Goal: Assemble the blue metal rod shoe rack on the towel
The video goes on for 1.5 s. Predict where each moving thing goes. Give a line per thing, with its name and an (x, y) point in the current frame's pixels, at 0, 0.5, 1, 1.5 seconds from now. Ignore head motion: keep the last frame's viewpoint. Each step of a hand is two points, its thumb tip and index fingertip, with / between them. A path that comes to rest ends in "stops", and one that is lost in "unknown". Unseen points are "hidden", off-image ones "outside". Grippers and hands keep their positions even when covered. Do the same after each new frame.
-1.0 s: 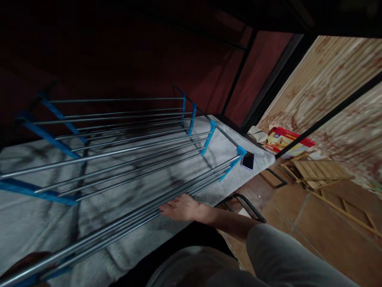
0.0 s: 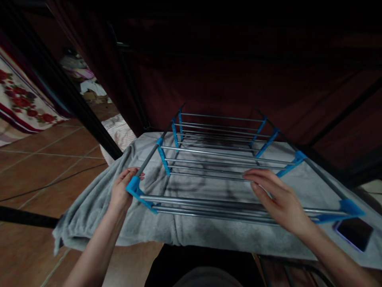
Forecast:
metal rod shoe rack with blue connectors: (222, 163) (222, 163) (216, 158) (215, 158)
left hand: (137, 171)/(138, 170) (154, 155)/(156, 151) (169, 161)/(167, 155) (168, 160)/(167, 156)
right hand: (255, 190)/(243, 180) (204, 167)/(194, 167) (185, 163)/(185, 164) (184, 163)/(185, 164)

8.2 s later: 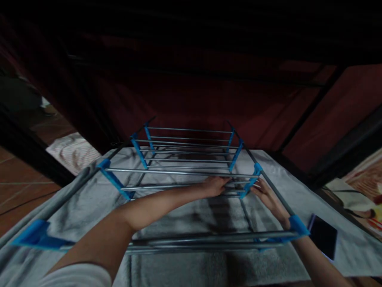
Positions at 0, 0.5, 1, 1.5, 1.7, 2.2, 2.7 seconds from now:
left hand: (225, 189)/(231, 179) (160, 209)/(170, 202) (93, 187)/(94, 178) (124, 188)/(125, 181) (124, 185)/(126, 182) (124, 184)/(124, 185) (124, 184)/(124, 187)
right hand: (250, 187)/(250, 178) (308, 167)/(302, 161) (172, 203)/(162, 197) (157, 186)/(156, 187) stops

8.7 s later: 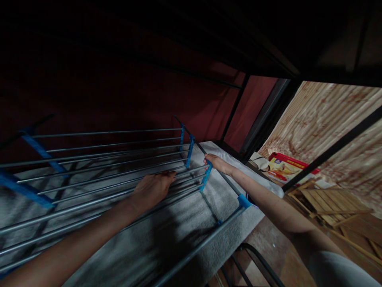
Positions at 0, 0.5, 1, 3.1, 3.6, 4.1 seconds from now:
left hand: (171, 180)/(176, 177) (171, 180)/(174, 179) (171, 181)/(172, 181) (164, 202)/(165, 201) stops

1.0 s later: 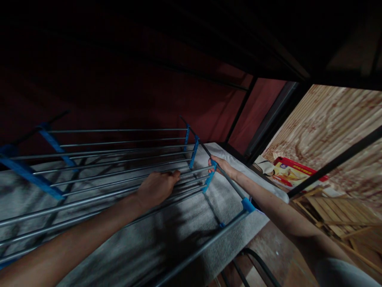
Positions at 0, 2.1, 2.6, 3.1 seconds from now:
left hand: (176, 180)/(177, 180) (168, 201)/(168, 200) stops

